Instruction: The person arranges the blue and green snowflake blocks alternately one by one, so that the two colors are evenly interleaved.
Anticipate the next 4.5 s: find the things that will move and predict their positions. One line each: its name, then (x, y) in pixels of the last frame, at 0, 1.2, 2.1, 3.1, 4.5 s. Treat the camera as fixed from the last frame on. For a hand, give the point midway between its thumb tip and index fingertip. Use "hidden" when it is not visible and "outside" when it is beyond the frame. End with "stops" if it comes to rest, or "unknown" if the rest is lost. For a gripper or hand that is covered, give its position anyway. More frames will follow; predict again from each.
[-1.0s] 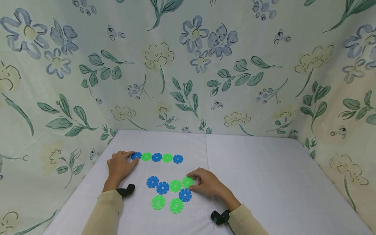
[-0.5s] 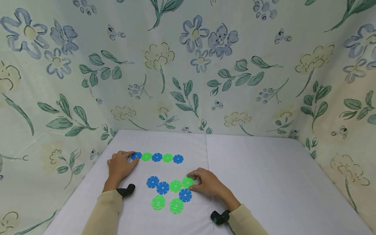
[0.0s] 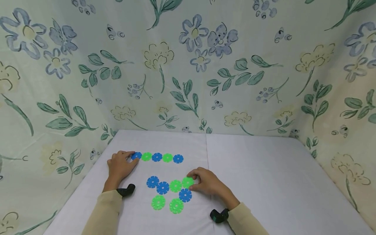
green snowflake block: (188, 183) (188, 183) (190, 183) (192, 177) (192, 152)
right hand: (192, 184) (191, 184) (192, 185) (195, 178) (195, 153)

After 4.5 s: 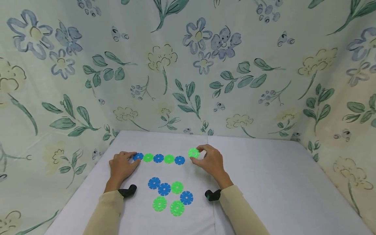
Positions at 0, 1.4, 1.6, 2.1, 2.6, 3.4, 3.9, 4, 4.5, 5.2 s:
green snowflake block: (194, 153) (190, 158) stops
right hand: (197, 155) (193, 160) (194, 161) (194, 161) (193, 161) (193, 161) (196, 151) (197, 148) (202, 147) (201, 162)

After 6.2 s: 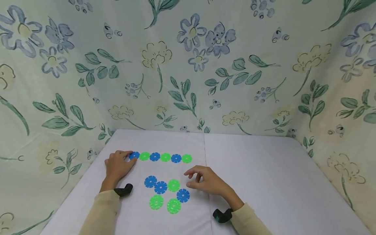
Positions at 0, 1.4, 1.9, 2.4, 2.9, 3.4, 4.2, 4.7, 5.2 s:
right hand: (189, 181) (185, 195) stops

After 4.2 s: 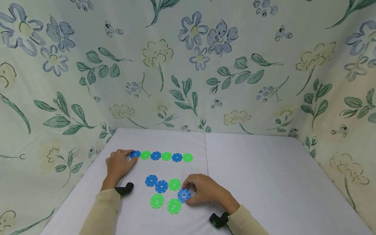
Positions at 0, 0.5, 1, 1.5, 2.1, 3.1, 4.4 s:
blue snowflake block: (184, 195) (185, 196) (185, 196) (186, 191) (189, 177) (196, 148) (198, 151)
right hand: (187, 197) (188, 197) (188, 197) (190, 193) (193, 180) (199, 150) (201, 152)

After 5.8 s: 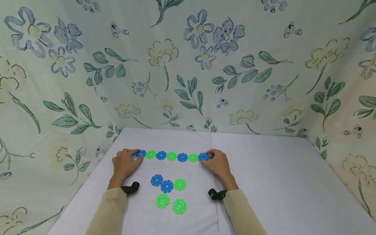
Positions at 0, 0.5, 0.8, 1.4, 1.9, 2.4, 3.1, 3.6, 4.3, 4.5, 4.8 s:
right hand: (207, 158) (207, 159) (207, 160) (207, 160) (207, 158) (210, 145) (202, 145) (190, 160) (185, 171) (184, 175) (182, 182)

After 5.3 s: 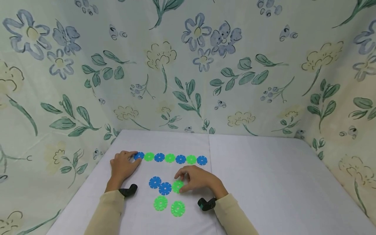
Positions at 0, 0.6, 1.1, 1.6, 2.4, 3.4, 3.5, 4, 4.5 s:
green snowflake block: (178, 187) (178, 186) (178, 187) (179, 187) (179, 187) (179, 188) (179, 188) (181, 182) (189, 174)
right hand: (180, 187) (179, 189) (180, 189) (180, 188) (181, 189) (180, 189) (180, 189) (183, 184) (192, 176)

